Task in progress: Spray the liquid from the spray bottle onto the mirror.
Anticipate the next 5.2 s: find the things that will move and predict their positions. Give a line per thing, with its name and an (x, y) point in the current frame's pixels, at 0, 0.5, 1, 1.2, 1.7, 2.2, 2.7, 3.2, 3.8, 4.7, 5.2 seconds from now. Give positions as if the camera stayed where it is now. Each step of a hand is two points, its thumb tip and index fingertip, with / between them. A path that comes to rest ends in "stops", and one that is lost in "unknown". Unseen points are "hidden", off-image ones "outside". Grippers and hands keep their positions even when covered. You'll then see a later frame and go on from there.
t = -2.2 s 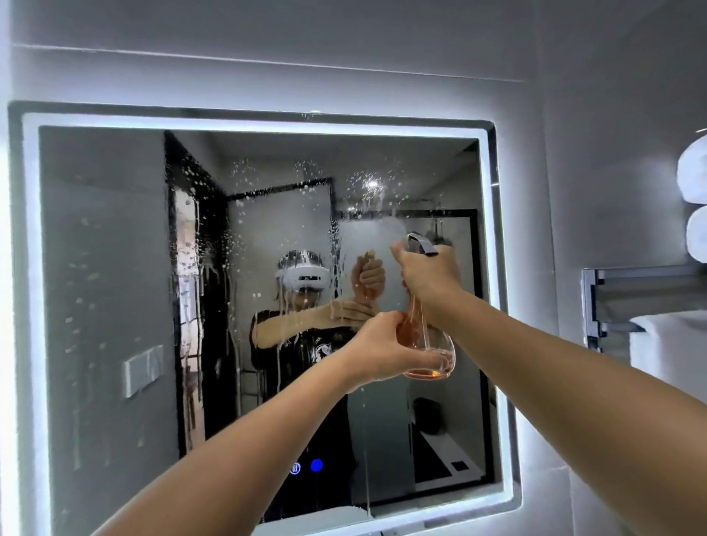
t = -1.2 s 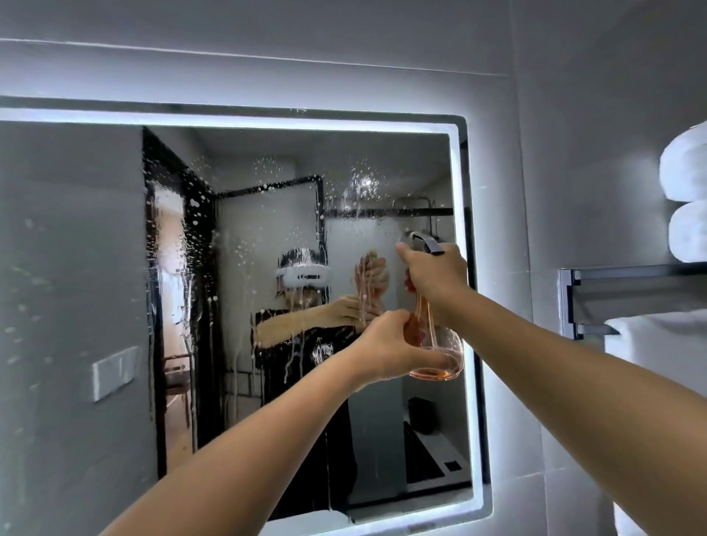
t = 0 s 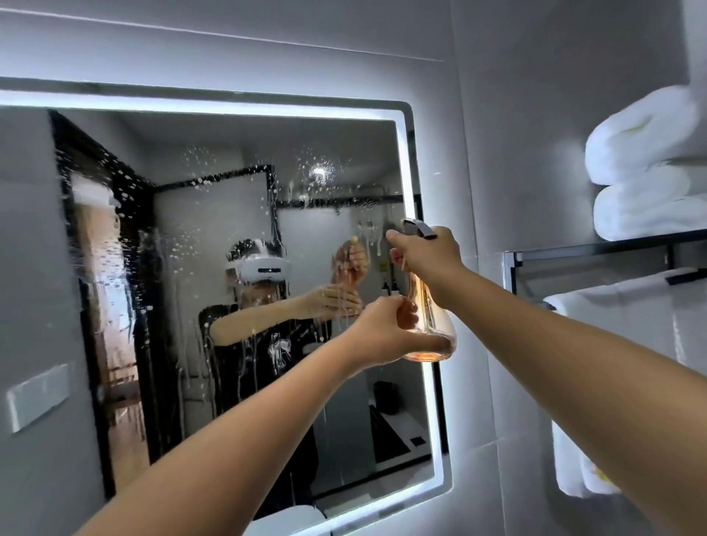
clear orange spray bottle: (423, 298) (454, 299) (477, 273) (478, 277) (484, 302) (479, 339) (465, 345) (446, 360) (429, 375) (352, 400) (310, 422)
left hand: (451, 343)/(422, 316) (483, 345)/(450, 316) (512, 310)/(473, 290) (513, 313)/(475, 294) (524, 339)/(478, 314) (519, 380)/(476, 354) (505, 388)/(464, 362) (483, 404)/(450, 373) (474, 420)/(432, 391) (378, 452)/(360, 417) (337, 480)/(321, 439)
right hand: (389, 230)/(392, 239) (421, 228)/(426, 241) (442, 216)/(446, 226) (439, 215)/(442, 228) (449, 241)/(447, 254) (440, 274)/(441, 290) (427, 285)/(422, 290) (404, 296)/(403, 309) (385, 315)/(389, 332) (317, 326)/(318, 342) (273, 338)/(277, 362)

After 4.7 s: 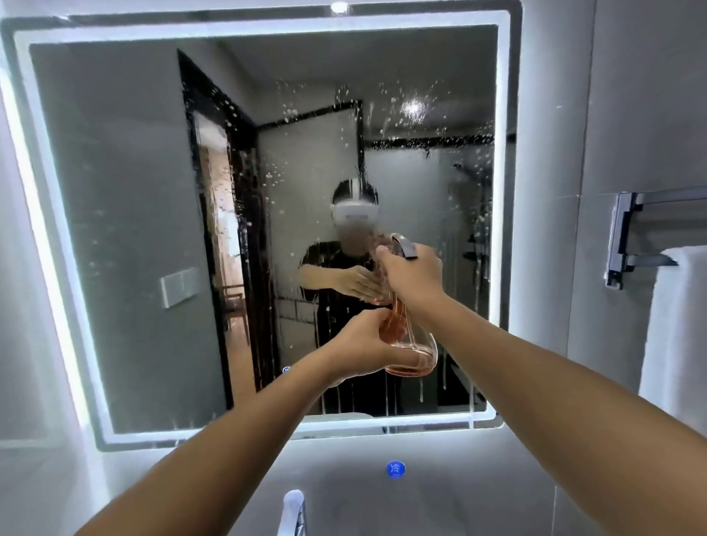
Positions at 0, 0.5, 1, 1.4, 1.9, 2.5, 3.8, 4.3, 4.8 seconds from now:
clear orange spray bottle: (408, 314) (367, 323) (352, 323) (352, 323) (325, 327) (276, 336) (169, 352) (135, 356) (109, 363)
left hand: (425, 359)/(414, 331) (384, 370)/(376, 341) (366, 373)/(361, 340) (369, 371)/(358, 343) (350, 377)/(335, 344) (289, 387)/(289, 351) (165, 410)/(183, 371) (132, 409)/(147, 375) (104, 415)/(121, 380)
right hand: (382, 244)/(383, 260) (341, 249)/(344, 271) (328, 249)/(327, 274) (326, 254)/(329, 272) (293, 259)/(301, 281) (247, 268)/(247, 286) (146, 281)/(148, 303) (116, 285)/(117, 304) (86, 294)/(87, 313)

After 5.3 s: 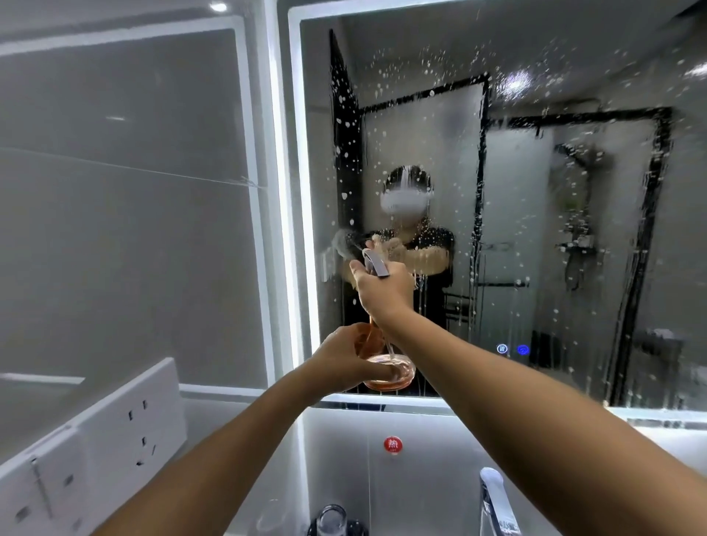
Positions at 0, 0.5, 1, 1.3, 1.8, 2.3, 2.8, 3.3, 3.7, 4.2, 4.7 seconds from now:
clear orange spray bottle: (383, 326) (369, 333) (369, 355) (375, 375) (375, 397) (398, 408) (409, 411) (434, 419) (449, 423) (478, 430) (506, 435)
left hand: (396, 375)/(388, 339) (381, 378)/(374, 346) (380, 398)/(375, 368) (389, 417)/(381, 393) (388, 442)/(378, 406) (409, 457)/(400, 421) (421, 463)/(413, 425) (444, 475)/(435, 437) (464, 479)/(451, 437) (491, 486)/(480, 450) (523, 492)/(506, 454)
right hand: (354, 259)/(356, 277) (334, 268)/(345, 281) (338, 289)/(348, 307) (345, 313)/(355, 331) (344, 332)/(354, 339) (370, 339)/(377, 357) (379, 341)/(382, 355) (406, 344)/(408, 363) (421, 350)/(425, 369) (438, 351)/(446, 380) (471, 356)/(482, 376)

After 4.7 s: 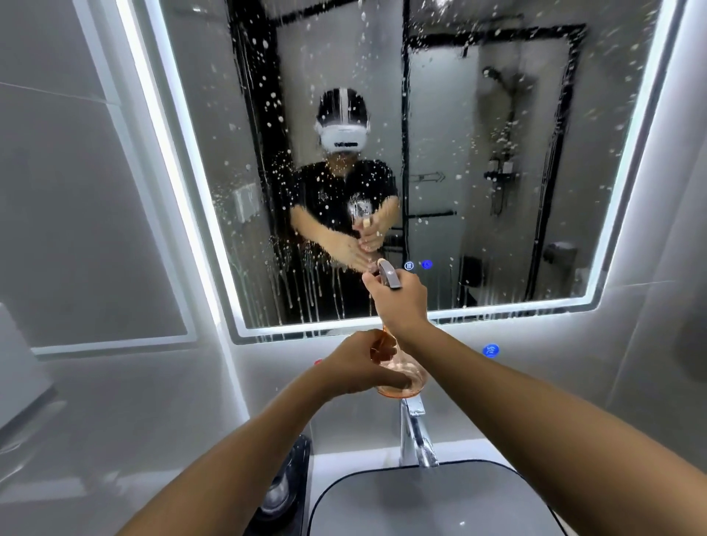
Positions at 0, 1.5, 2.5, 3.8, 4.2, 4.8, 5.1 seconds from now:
clear orange spray bottle: (397, 336) (496, 325) (549, 318) (611, 318) (635, 316) (657, 317) (671, 314)
left hand: (408, 378)/(398, 352) (511, 367)/(492, 340) (567, 358)/(545, 332) (631, 359)/(605, 328) (652, 357)/(628, 331) (679, 357)/(649, 330) (696, 355)/(664, 327)
right hand: (367, 271)/(375, 288) (467, 257)/(484, 283) (515, 254)/(525, 273) (576, 253)/(581, 271) (604, 248)/(614, 265) (634, 249)/(625, 264) (644, 245)/(635, 264)

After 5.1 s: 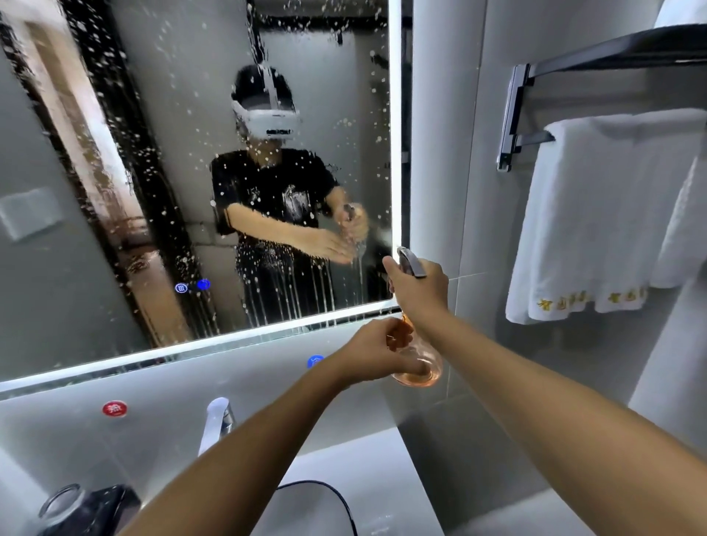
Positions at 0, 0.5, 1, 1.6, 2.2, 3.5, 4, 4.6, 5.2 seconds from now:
clear orange spray bottle: (414, 325) (416, 349) (404, 373) (377, 385) (348, 391) (278, 417) (239, 431) (199, 440) (160, 458)
left hand: (425, 368)/(415, 336) (427, 387)/(417, 363) (418, 411)/(408, 377) (388, 425)/(381, 394) (359, 433)/(351, 404) (288, 459)/(284, 428) (246, 476)/(246, 442) (210, 484)/(212, 444) (165, 503)/(175, 463)
right hand: (390, 254)/(391, 273) (388, 285)/(390, 302) (379, 310)/(381, 328) (350, 322)/(351, 338) (319, 329)/(324, 344) (246, 350)/(254, 375) (203, 362)/(212, 378) (155, 377)/(170, 392) (117, 389)/(131, 411)

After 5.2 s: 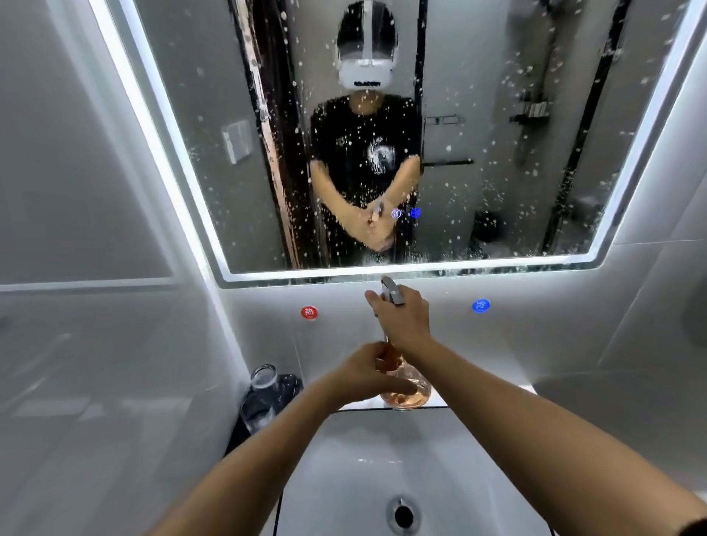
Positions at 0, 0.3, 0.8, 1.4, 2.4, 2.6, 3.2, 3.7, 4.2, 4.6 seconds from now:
clear orange spray bottle: (402, 350) (383, 351) (354, 352) (324, 352) (292, 357) (279, 355) (255, 354) (238, 351) (265, 351) (272, 351)
left hand: (413, 385)/(403, 359) (394, 386)/(385, 362) (363, 386)/(357, 361) (333, 390)/(328, 367) (303, 391)/(297, 366) (288, 387)/(285, 362) (265, 386)/(262, 362) (248, 387)/(247, 357) (274, 387)/(272, 360) (280, 392)/(280, 358)
right hand: (369, 288)/(377, 308) (349, 291)/(358, 303) (323, 291)/(329, 307) (295, 293)/(301, 316) (256, 297)/(268, 318) (242, 297)/(257, 313) (220, 298)/(230, 316) (203, 293)/(211, 315) (237, 289)/(244, 309) (243, 291)/(251, 316)

